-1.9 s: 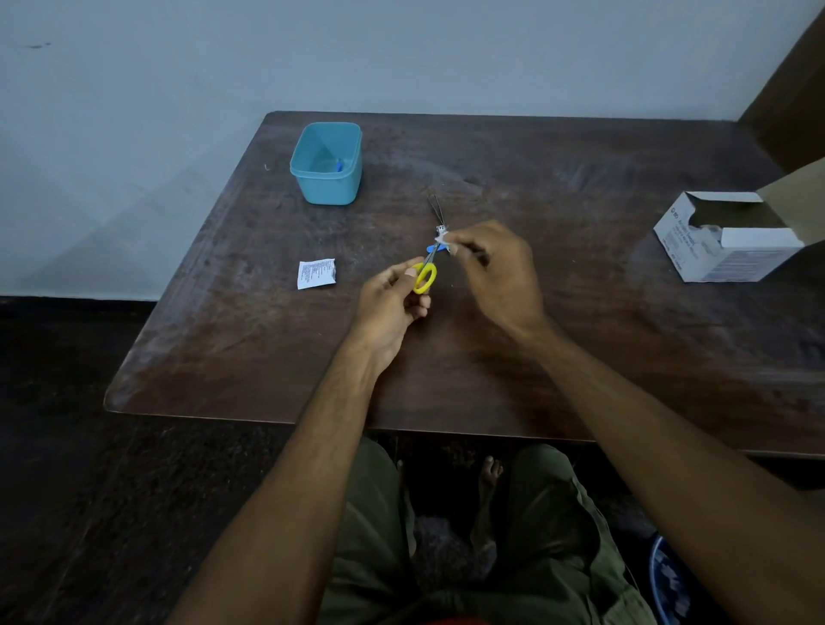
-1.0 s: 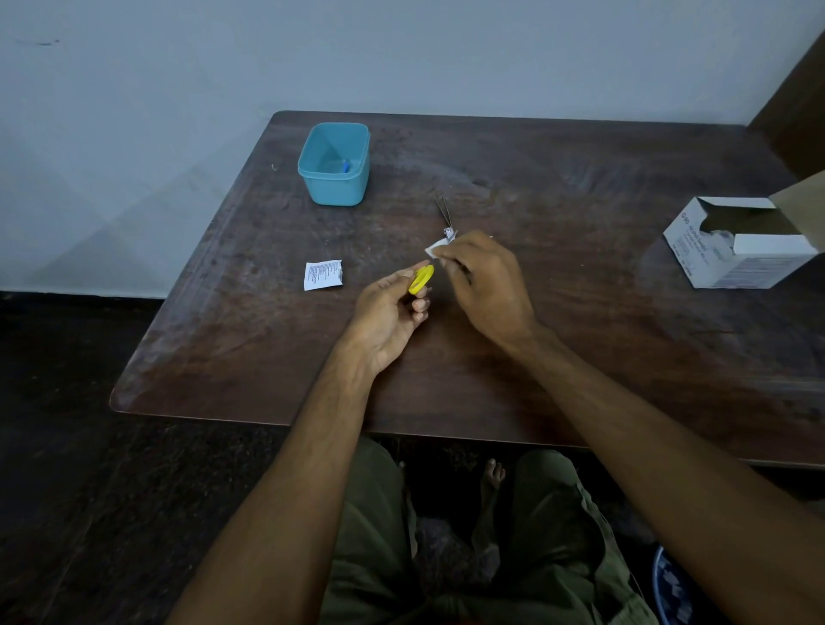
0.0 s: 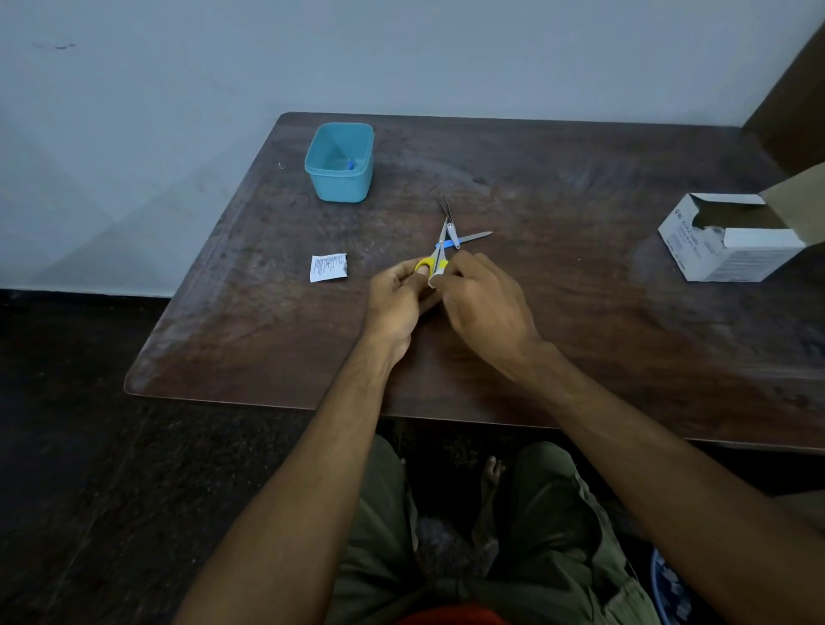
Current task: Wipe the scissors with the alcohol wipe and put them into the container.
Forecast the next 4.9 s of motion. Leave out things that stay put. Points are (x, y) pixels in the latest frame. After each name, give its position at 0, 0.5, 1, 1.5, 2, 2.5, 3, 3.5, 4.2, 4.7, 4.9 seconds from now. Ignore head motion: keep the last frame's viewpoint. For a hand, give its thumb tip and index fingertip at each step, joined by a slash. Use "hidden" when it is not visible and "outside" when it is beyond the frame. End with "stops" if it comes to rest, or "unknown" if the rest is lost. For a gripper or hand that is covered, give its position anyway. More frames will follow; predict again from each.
yellow-handled scissors: (436, 258) (438, 259) (430, 256) (431, 257) (426, 259) (429, 265) (426, 260) (429, 254) (453, 288) stops
white alcohol wipe: (438, 271) (451, 269) (436, 270) (430, 276) (418, 273) (423, 274) (419, 275) (435, 266) (449, 248) (440, 256) (447, 260)
left hand: (426, 270)/(441, 263) (428, 270)/(440, 263) (422, 266)/(432, 260) (416, 263)/(432, 258) (417, 271)/(435, 260) (416, 274)/(437, 262) (414, 273)/(436, 260) (426, 262)/(449, 258) (450, 288)/(452, 283) stops
right hand: (444, 287)/(442, 284) (457, 279)/(451, 274) (455, 273)/(443, 267) (446, 284)/(431, 275) (428, 277)/(422, 271) (440, 272)/(429, 269) (422, 282)/(427, 287) (436, 263)/(434, 257) (459, 249)/(449, 238) (454, 261)/(447, 248) (464, 264)/(450, 252)

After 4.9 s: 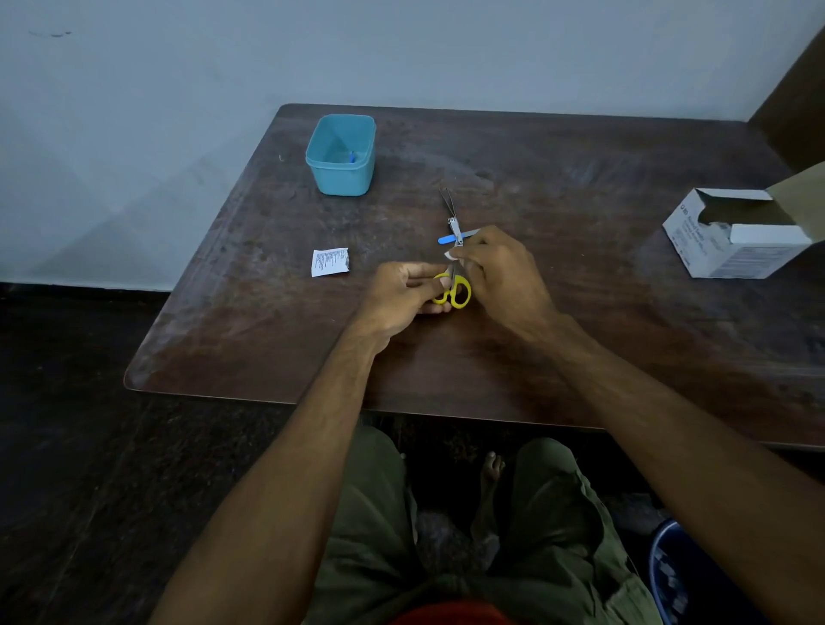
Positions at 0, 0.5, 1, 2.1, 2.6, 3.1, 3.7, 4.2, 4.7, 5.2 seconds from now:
yellow-handled scissors: (452, 283) (446, 278) (440, 276) (443, 257) (439, 255) (440, 254) (441, 258) (437, 253) stops
white alcohol wipe: (450, 255) (441, 260) (433, 274) (441, 281) (451, 271) (455, 260) (448, 251) (449, 249) (437, 267) (458, 261)
left hand: (448, 282)/(454, 274) (444, 293)/(450, 271) (441, 304)/(449, 271) (437, 292)/(443, 266) (435, 285)/(440, 267) (436, 283)/(441, 266) (433, 271)/(438, 267) (430, 269)/(436, 266) (425, 265)/(428, 263) (425, 267)/(431, 261)
right hand: (468, 260)/(453, 247) (455, 260)/(443, 252) (453, 275)/(444, 269) (468, 289)/(455, 283) (476, 283)/(462, 273) (476, 274)/(467, 267) (475, 258)/(453, 246) (467, 255)/(453, 241) (446, 274)/(439, 264) (464, 260)/(457, 254)

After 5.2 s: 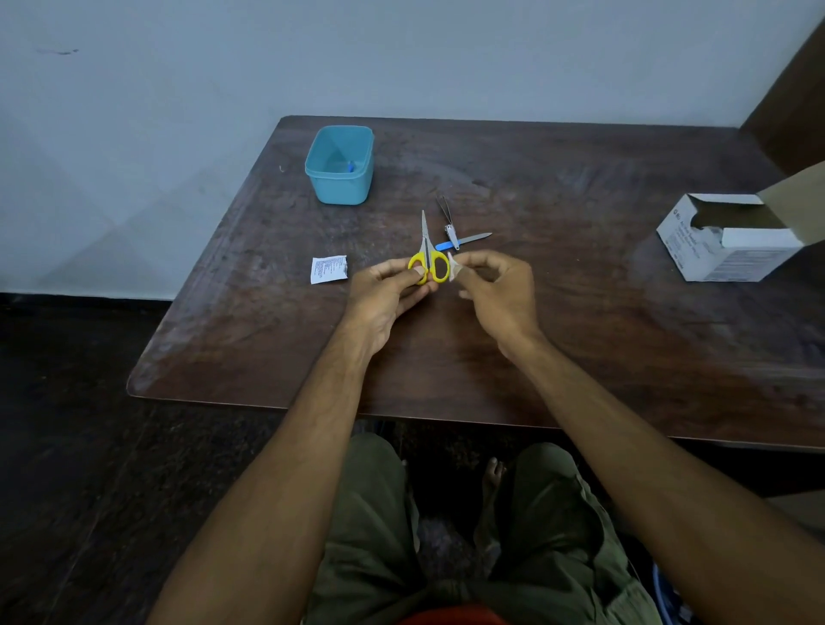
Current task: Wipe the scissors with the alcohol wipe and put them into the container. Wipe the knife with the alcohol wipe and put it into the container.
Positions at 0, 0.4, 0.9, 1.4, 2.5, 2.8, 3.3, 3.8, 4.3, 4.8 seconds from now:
yellow-handled scissors: (428, 255) (428, 260) (409, 235) (334, 144) (331, 172) stops
white alcohol wipe: (454, 267) (451, 267) (431, 241) (424, 198) (424, 215) (427, 215) (428, 217) (434, 220) (460, 211) (496, 230)
left hand: (422, 273)/(427, 267) (420, 273)/(427, 269) (400, 251)/(393, 238) (322, 144)/(314, 140) (318, 154)/(323, 155) (308, 153)/(322, 147) (311, 149)/(302, 138) (308, 166)/(305, 162) (315, 140)/(302, 125) (452, 237)/(442, 232)
right hand: (459, 265)/(453, 260) (452, 266)/(447, 261) (434, 240)/(430, 232) (428, 197)/(421, 188) (428, 214)/(421, 206) (431, 214)/(425, 207) (434, 214)/(428, 208) (439, 218)/(434, 212) (467, 213)/(459, 205) (503, 229)/(498, 220)

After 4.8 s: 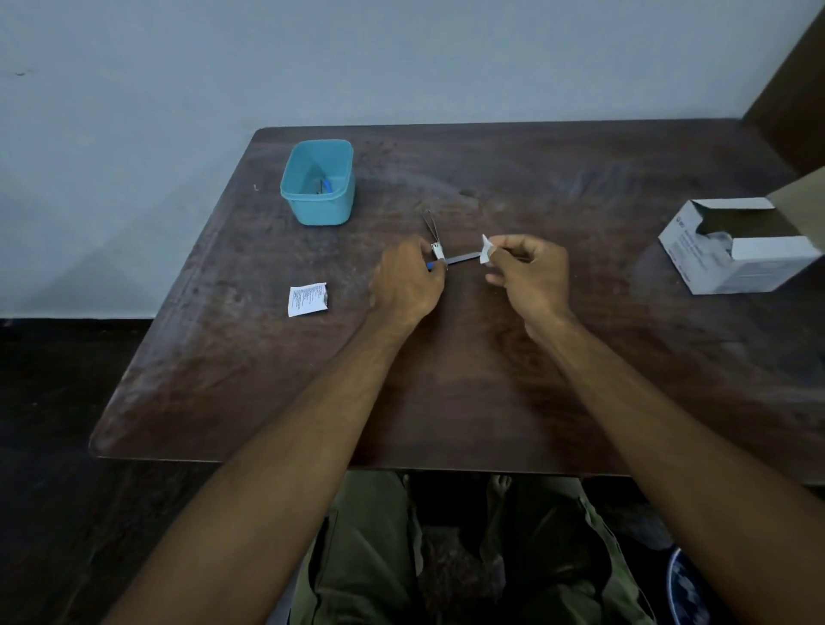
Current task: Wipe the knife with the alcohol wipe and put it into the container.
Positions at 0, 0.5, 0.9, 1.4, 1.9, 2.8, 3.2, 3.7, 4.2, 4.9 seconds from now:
white alcohol wipe: (486, 250) (501, 261) (498, 269) (438, 298) (447, 281) (452, 279) (462, 275) hidden hidden (460, 268)
small blue-handled knife: (455, 259) (463, 266) (459, 276) (450, 303) (453, 291) (455, 291) (454, 298) (449, 291) (454, 289) (451, 285)
left hand: (440, 258)/(429, 251) (435, 273)/(436, 274) (442, 304)/(444, 300) (444, 313)/(452, 306) (445, 309)/(450, 301) (444, 312)/(447, 306) (443, 314)/(451, 305) (440, 307)/(446, 302) (437, 307)/(444, 302) (444, 305)/(445, 307)
right hand: (493, 248)/(488, 240) (509, 262)/(502, 251) (509, 267)/(498, 263) (459, 303)/(446, 296) (464, 293)/(456, 288) (467, 284)/(462, 274) (479, 291)/(475, 281) (468, 286)/(460, 277) (482, 278)/(472, 266) (474, 267)/(463, 260)

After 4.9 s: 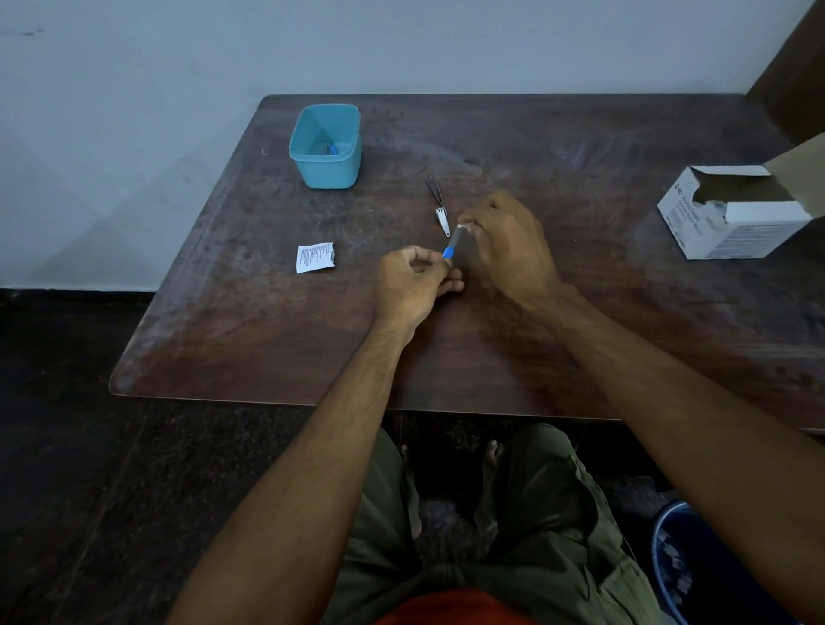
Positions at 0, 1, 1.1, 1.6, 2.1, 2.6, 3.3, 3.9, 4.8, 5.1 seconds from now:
white alcohol wipe: (463, 227) hidden hidden (455, 235) (443, 240) (457, 237) (456, 238) (469, 217) (459, 236) (455, 252)
right hand: (476, 226)/(466, 220) (476, 253)/(466, 238) (480, 249)/(470, 235) (474, 237)/(461, 230) (465, 246)/(447, 239) (469, 240)/(455, 229) (469, 238)/(454, 232) (484, 216)/(467, 208) (464, 233)/(456, 226) (458, 248)/(447, 241)

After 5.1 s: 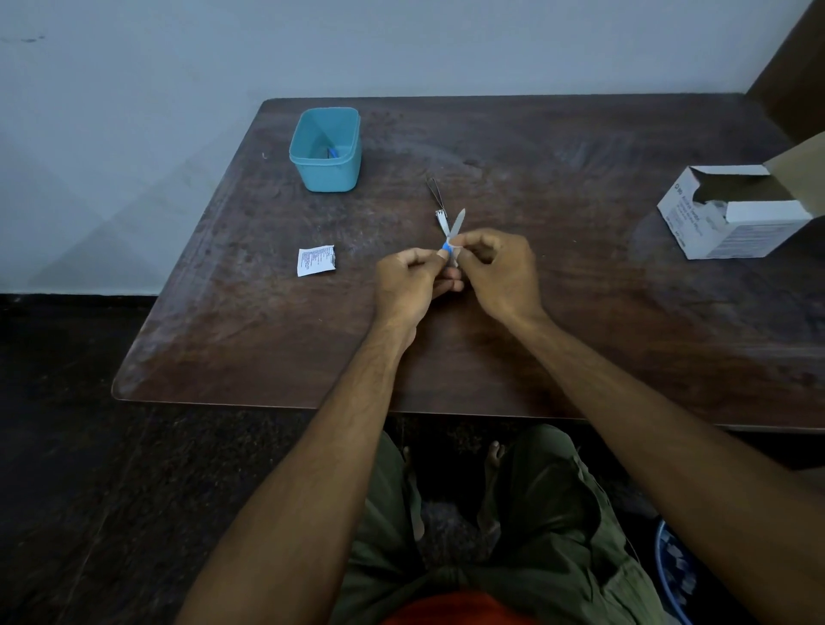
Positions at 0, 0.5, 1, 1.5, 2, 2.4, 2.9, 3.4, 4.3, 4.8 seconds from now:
white alcohol wipe: (455, 254) (453, 250) (444, 236) (431, 254) (442, 231) (454, 203) (442, 213) (433, 233) (431, 248) (435, 228)
left hand: (443, 254)/(453, 261) (437, 250)/(451, 253) (436, 264)/(442, 257) (437, 263)/(441, 253) stops
right hand: (458, 250)/(447, 243) (458, 245)/(448, 239) (464, 242)/(449, 234) (447, 275)/(436, 267) (440, 248)/(454, 249) (480, 211)/(466, 205) (464, 226)/(449, 214) (449, 237)/(435, 230) (443, 252)/(436, 243) (449, 241)/(438, 222)

